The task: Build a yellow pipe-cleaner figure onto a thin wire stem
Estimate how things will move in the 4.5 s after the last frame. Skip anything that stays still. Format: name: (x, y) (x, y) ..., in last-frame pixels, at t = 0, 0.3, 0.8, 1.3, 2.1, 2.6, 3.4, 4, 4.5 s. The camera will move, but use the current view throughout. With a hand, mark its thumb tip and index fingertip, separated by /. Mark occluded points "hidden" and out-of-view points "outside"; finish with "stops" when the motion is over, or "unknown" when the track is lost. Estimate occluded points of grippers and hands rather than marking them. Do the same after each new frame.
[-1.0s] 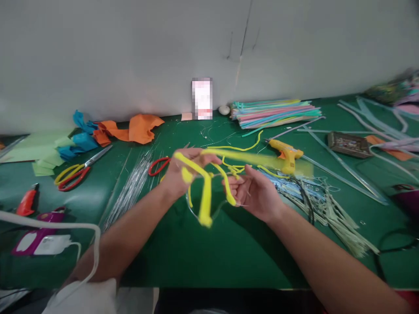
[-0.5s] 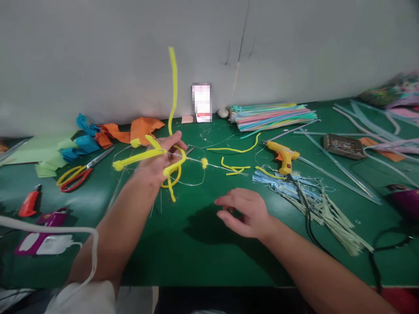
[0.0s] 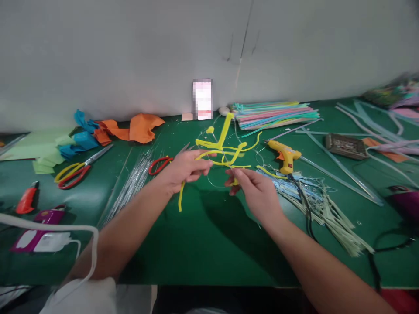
wire frame figure with yellow pipe cleaners: (226, 157) (226, 168) (220, 174) (220, 173) (223, 171) (225, 170) (218, 176) (212, 180) (209, 184)
long yellow pipe cleaner: (196, 158) (179, 141) (140, 134) (210, 159) (218, 183) (187, 140) (192, 155) (191, 173) (190, 174)
left hand: (214, 164)/(217, 158) (179, 140)/(184, 142) (163, 132)/(156, 121) (194, 159)/(200, 145) (213, 174)/(219, 176) (178, 144)/(182, 146) (194, 165)/(206, 149) (205, 154)/(206, 152) (201, 160)/(205, 157)
right hand: (234, 171)/(226, 176) (225, 176)/(220, 178) (219, 186)/(215, 187) (220, 185)/(217, 187) (222, 184)/(219, 186) (224, 182)/(221, 184) (218, 190)/(215, 191) (215, 195)/(213, 197) (214, 199)/(211, 202)

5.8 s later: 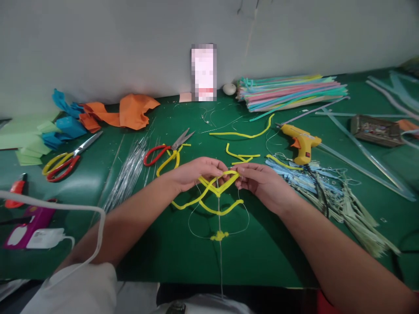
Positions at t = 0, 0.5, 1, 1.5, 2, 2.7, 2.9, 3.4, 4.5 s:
wire frame figure with yellow pipe cleaners: (219, 208) (224, 209) (234, 192) (231, 191) (225, 193) (230, 193) (232, 196) (231, 200) (227, 199)
long yellow pipe cleaner: (204, 193) (208, 195) (214, 176) (212, 147) (202, 151) (201, 158) (204, 162) (209, 169) (208, 171)
left hand: (225, 175)/(227, 176) (229, 168)/(229, 172) (210, 154)/(192, 162) (211, 147)/(211, 141) (210, 153)/(213, 152) (218, 161)/(219, 161) (219, 164)/(221, 165) (218, 169)/(219, 168) (219, 177)/(221, 180)
right hand: (237, 168)/(233, 170) (234, 172)/(234, 169) (255, 155)/(256, 153) (254, 156)/(255, 154) (250, 163)/(245, 156) (244, 166)/(243, 155) (241, 167)/(237, 164) (245, 181)/(233, 178) (235, 180)/(229, 180)

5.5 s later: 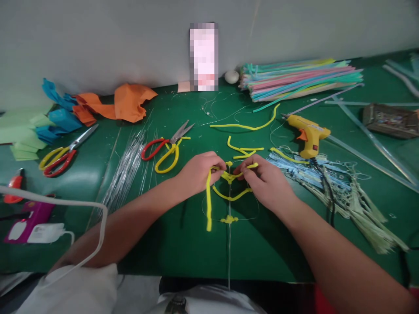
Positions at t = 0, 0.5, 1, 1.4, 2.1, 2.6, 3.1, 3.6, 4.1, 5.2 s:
long yellow pipe cleaner: (213, 168) (213, 173) (211, 173) (215, 173) (215, 168) (223, 160) (221, 159) (222, 174) (224, 171) (239, 163)
left hand: (223, 172)/(225, 171) (224, 176)/(227, 175) (216, 179)/(222, 173) (209, 177)/(222, 172) (218, 173)/(223, 168) (226, 169)/(230, 167) (226, 165)/(231, 165) (221, 178)/(230, 168) (227, 167)/(229, 167) (232, 166)/(235, 162)
right hand: (243, 171)/(240, 172) (241, 179)/(233, 171) (242, 168)/(233, 167) (248, 160)/(241, 168) (240, 178)/(233, 174) (243, 177)/(232, 173) (238, 168)/(233, 178) (242, 162)/(238, 172) (238, 175)/(231, 174) (239, 166)/(239, 172)

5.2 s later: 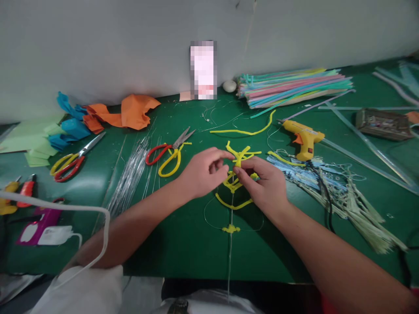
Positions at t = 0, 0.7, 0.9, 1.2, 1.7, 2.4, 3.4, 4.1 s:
long yellow pipe cleaner: (237, 166) (232, 164) (233, 171) (229, 171) (231, 175) (232, 176) (235, 178) (231, 177)
left hand: (231, 169)/(234, 165) (236, 160)/(240, 169) (234, 160)/(230, 175) (229, 156)/(226, 171) (230, 161)/(235, 171) (232, 162)/(239, 171) (236, 167)/(238, 180) (230, 161)/(234, 174)
right hand: (237, 169)/(237, 174) (231, 176)/(231, 181) (228, 182)/(230, 179) (233, 185)/(229, 181) (231, 191)/(234, 191) (230, 190)/(230, 192) (226, 186)/(228, 187) (233, 194)/(231, 193)

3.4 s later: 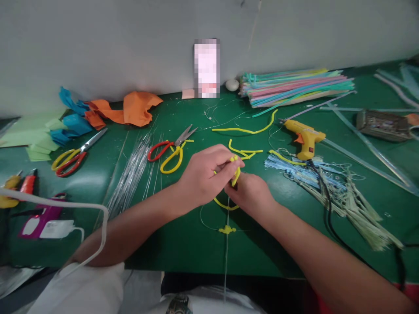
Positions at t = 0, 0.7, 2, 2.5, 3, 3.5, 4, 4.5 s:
wire frame figure with yellow pipe cleaners: (228, 205) (229, 205) (230, 205) (230, 204) (236, 188) (235, 185) stops
long yellow pipe cleaner: (236, 175) (233, 173) (232, 173) (231, 174) (237, 151) (240, 144) (230, 152) (231, 149)
left hand: (239, 163)/(240, 176) (233, 157)/(236, 170) (223, 181)/(221, 184) (216, 178)/(217, 179) (228, 162)/(222, 160) (229, 159)/(219, 137) (237, 165)/(234, 165) (232, 158)/(231, 165)
right hand: (227, 183)/(228, 185) (234, 191)/(232, 190) (232, 187)/(232, 187) (242, 191)/(238, 189) (242, 167)/(255, 144) (233, 175)/(235, 178) stops

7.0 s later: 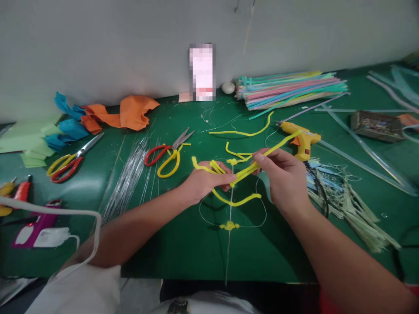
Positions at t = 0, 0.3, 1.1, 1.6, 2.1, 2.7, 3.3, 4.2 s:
wire frame figure with yellow pipe cleaners: (232, 198) (233, 200) (229, 192) (230, 192) (232, 188) (236, 189) (235, 189) (234, 199)
left hand: (240, 178)/(230, 177) (240, 181)/(231, 178) (234, 170)/(229, 173) (235, 170)/(231, 171) (230, 166)/(224, 168) (229, 167)/(224, 171) (233, 173)/(231, 167) (221, 155)/(219, 153)
right hand: (254, 156)/(256, 158) (258, 154)/(258, 154) (260, 156)/(258, 153) (244, 163)/(243, 164) (247, 161)/(247, 162) (236, 171)/(236, 179) (236, 170)/(236, 178) (232, 180)/(235, 184)

